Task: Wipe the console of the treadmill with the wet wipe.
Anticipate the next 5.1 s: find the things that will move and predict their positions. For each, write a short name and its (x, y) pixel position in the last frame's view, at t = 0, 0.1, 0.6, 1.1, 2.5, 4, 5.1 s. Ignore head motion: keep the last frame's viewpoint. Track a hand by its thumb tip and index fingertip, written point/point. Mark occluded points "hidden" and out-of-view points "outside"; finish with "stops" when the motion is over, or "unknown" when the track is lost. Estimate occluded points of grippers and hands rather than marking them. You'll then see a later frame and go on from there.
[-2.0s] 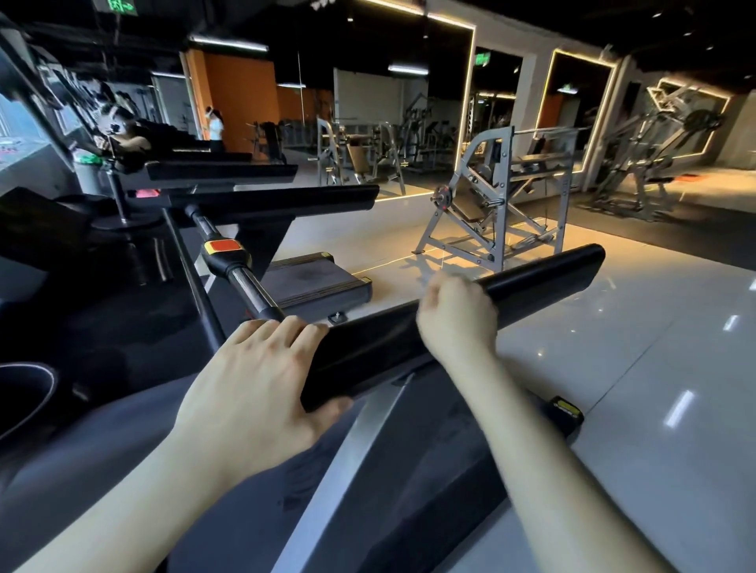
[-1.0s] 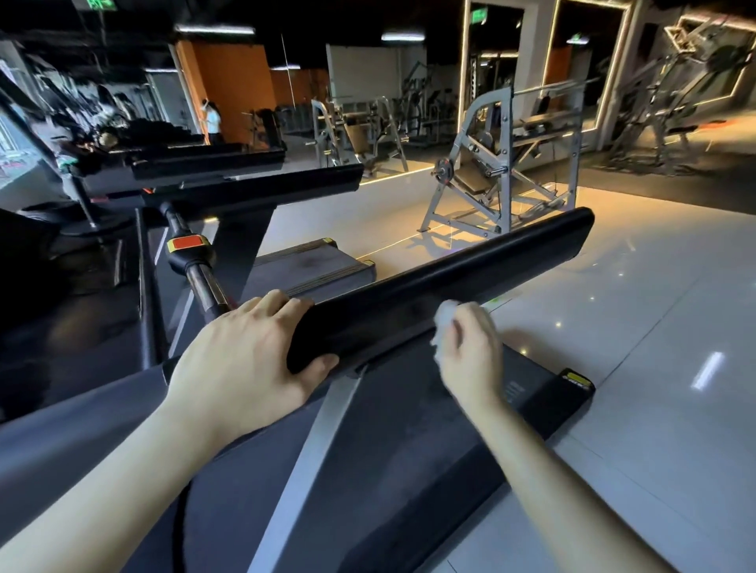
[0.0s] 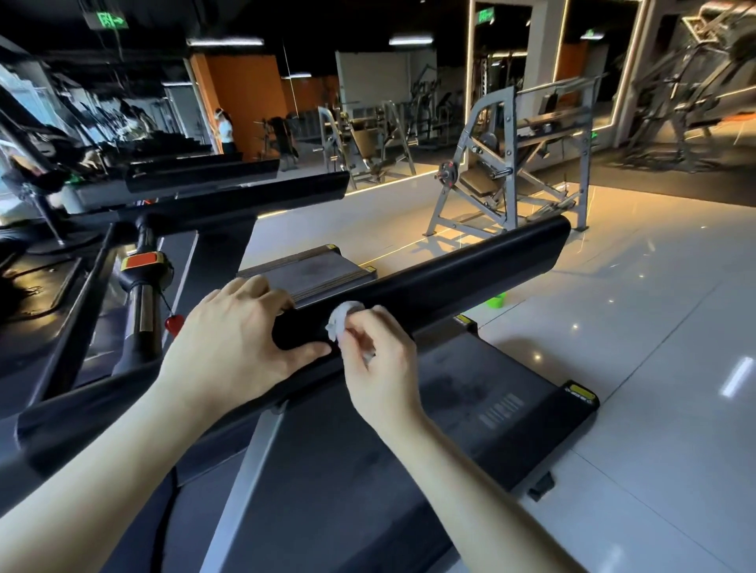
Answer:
crumpled white wet wipe: (341, 318) (390, 295) (350, 285) (386, 297) (446, 309) (539, 222) (534, 276)
left hand: (328, 346)/(287, 320) (330, 346)/(290, 319) (327, 348)/(286, 324) (326, 348)/(281, 327) (449, 271)/(423, 262) (451, 251)/(446, 256) (432, 267)/(435, 267)
right hand: (355, 328)/(345, 338) (401, 300)/(396, 311) (364, 303)/(345, 292) (390, 314)/(387, 307) (452, 307)/(453, 305) (552, 227)/(541, 230) (536, 278)/(537, 270)

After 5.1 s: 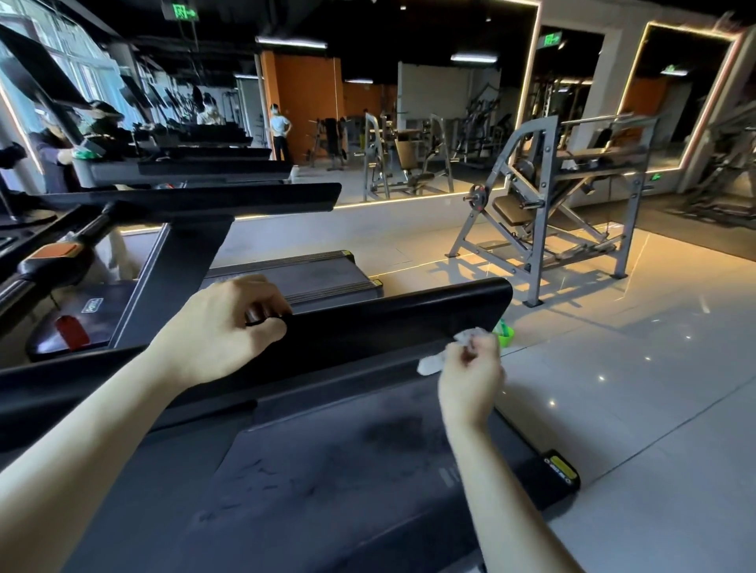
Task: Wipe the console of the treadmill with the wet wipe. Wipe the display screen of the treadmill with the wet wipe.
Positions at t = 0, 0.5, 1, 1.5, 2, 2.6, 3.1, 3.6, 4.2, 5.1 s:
crumpled white wet wipe: (455, 347) (485, 332) (478, 275) (495, 284) (496, 299) (505, 338) (496, 294) (372, 282) (283, 312) outside
left hand: (279, 327)/(288, 326) (282, 326)/(286, 327) (364, 325)/(345, 315) (435, 281)/(414, 293) (418, 284)/(399, 299) (420, 284)/(403, 301) (424, 280)/(409, 297) (311, 298)/(256, 310) (296, 314)/(294, 356) (50, 351)/(60, 378)
right hand: (458, 350)/(459, 341) (492, 338)/(493, 329) (484, 288)/(474, 288) (514, 274)/(491, 281) (497, 298)/(495, 307) (495, 332)/(510, 330) (461, 275)/(472, 291) (380, 299)/(394, 297) (305, 319)/(296, 311) outside

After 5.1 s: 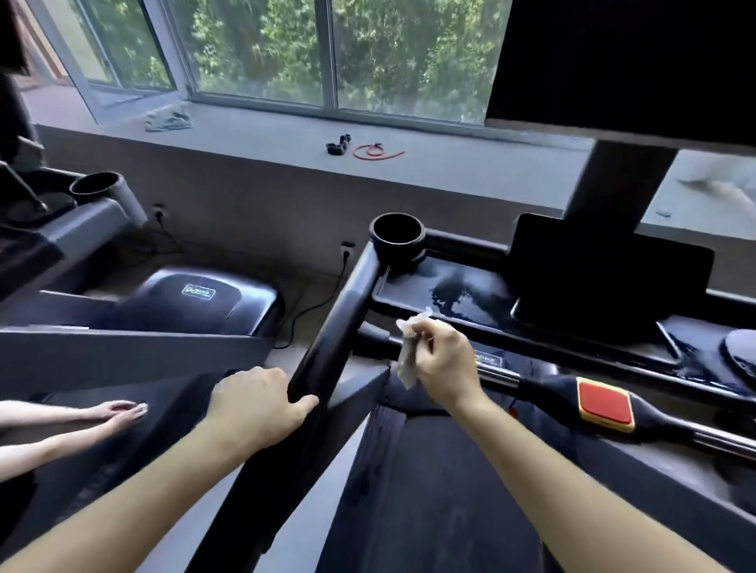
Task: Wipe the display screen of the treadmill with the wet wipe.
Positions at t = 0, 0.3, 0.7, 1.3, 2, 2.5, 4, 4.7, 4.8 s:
crumpled white wet wipe: (410, 345) (443, 289) (376, 285) (458, 286) (438, 251) (555, 287) (714, 358) (613, 323) (541, 312)
left hand: (317, 388)/(277, 393) (355, 353)/(338, 348) (383, 317)/(380, 315) (386, 324)/(379, 300) (380, 324)/(372, 300) (383, 318)/(374, 303) (495, 340)/(480, 327) (528, 339)/(496, 314) (523, 341)/(499, 313)
right hand: (421, 337)/(404, 335) (453, 311)/(446, 300) (384, 315)/(377, 294) (431, 317)/(455, 301) (407, 272)/(433, 263) (510, 294)/(547, 303) (651, 354)/(697, 369) (579, 348)/(598, 336) (533, 346)/(541, 318)

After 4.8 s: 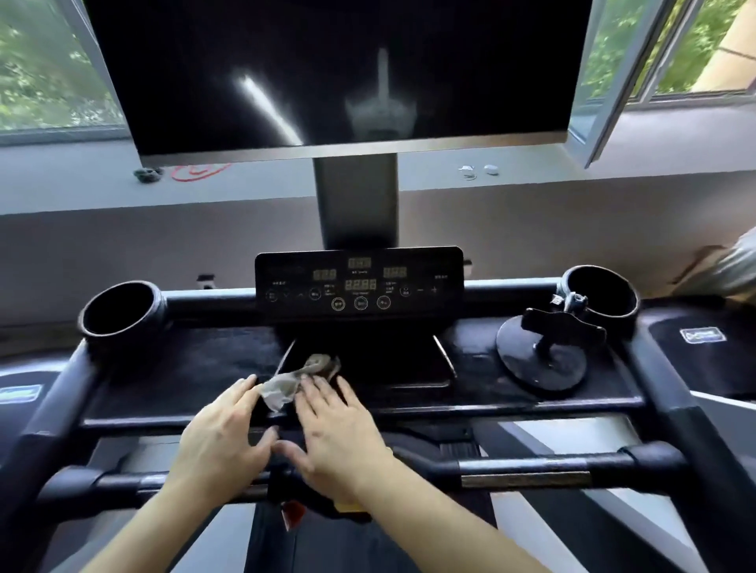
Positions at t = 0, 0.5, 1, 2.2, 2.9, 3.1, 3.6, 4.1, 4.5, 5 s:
crumpled white wet wipe: (297, 380) (398, 326) (399, 325) (504, 376) (592, 376) (565, 379) (561, 355) (605, 376) (536, 371) (535, 370)
left hand: (275, 430)/(262, 389) (266, 401)/(263, 381) (254, 380)/(261, 374) (362, 409)/(366, 370) (404, 428)/(377, 382) (416, 426)/(383, 376) (426, 432)/(383, 384) (435, 428)/(388, 374) (439, 426)/(395, 368) (443, 420)/(405, 363)
right hand: (281, 437)/(307, 381) (345, 354)/(392, 332) (379, 352)/(397, 329) (473, 415)/(512, 388) (543, 403)/(575, 391) (541, 425)/(567, 388) (538, 402)/(551, 356) (573, 416)/(596, 380) (515, 434)/(533, 385) (508, 419)/(530, 392)

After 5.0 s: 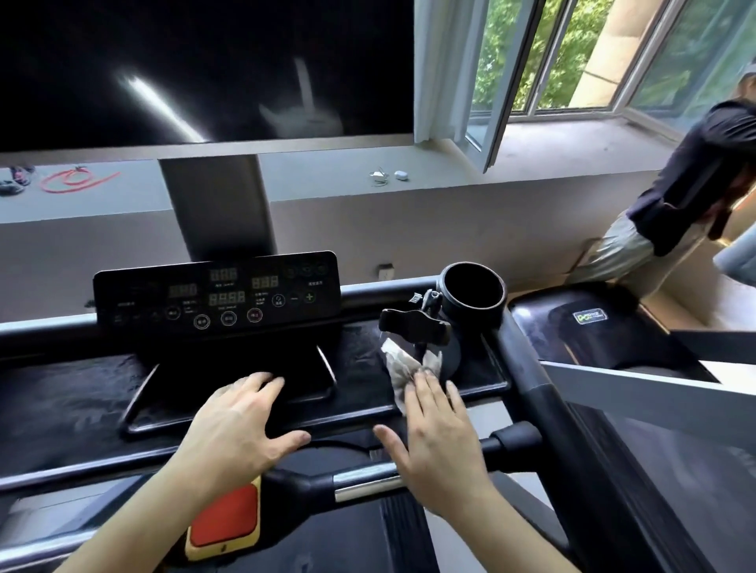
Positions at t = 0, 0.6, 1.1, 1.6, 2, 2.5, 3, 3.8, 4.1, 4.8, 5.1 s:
crumpled white wet wipe: (410, 366) (374, 326) (413, 300) (402, 306) (404, 302) (432, 377) (448, 326) (411, 293) (412, 297) (401, 295) (411, 294)
left hand: (311, 431)/(283, 375) (388, 368)/(379, 322) (422, 378)/(429, 307) (410, 385)/(417, 309) (419, 389)/(427, 309) (426, 458)/(433, 375) (385, 415)/(383, 369) (382, 406)/(392, 352) (384, 404)/(390, 351) (391, 392)/(385, 352) (378, 382)/(373, 354)
right hand: (379, 420)/(411, 388) (432, 409)/(423, 388) (448, 391)/(439, 383) (450, 394)/(449, 385) (460, 384)/(449, 376) (455, 393)/(447, 372) (421, 353)/(447, 321) (432, 333)/(414, 317) (420, 328)/(426, 323) (423, 297)/(406, 303) (427, 299)/(424, 313)

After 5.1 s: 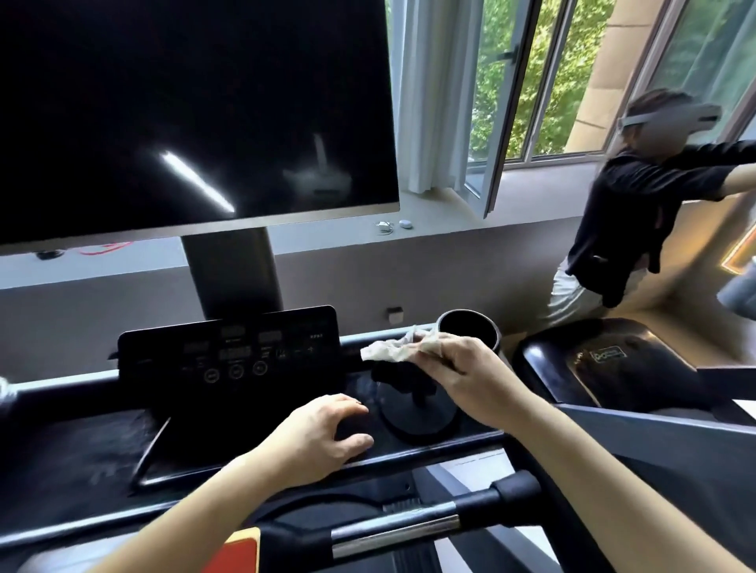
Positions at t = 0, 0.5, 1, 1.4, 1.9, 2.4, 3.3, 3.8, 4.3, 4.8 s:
crumpled white wet wipe: (399, 347) (407, 349) (390, 367) (377, 349) (455, 324) (408, 327) (415, 332) (467, 372) (475, 431) (412, 445)
left hand: (373, 433)/(370, 404) (376, 370)/(387, 365) (373, 366)/(383, 368) (372, 371)/(384, 367) (369, 370)/(379, 368) (325, 339)/(332, 325) (318, 336)/(314, 311) (316, 342)/(312, 306) (303, 401)/(308, 373) (269, 442)/(276, 427)
right hand: (414, 351)/(413, 364) (418, 387)/(415, 362) (404, 386)/(404, 383) (371, 342)/(390, 367) (461, 325)/(454, 329) (423, 344)/(432, 354) (424, 337)/(420, 331) (483, 397)/(464, 376) (482, 457)/(473, 443) (426, 452)/(413, 442)

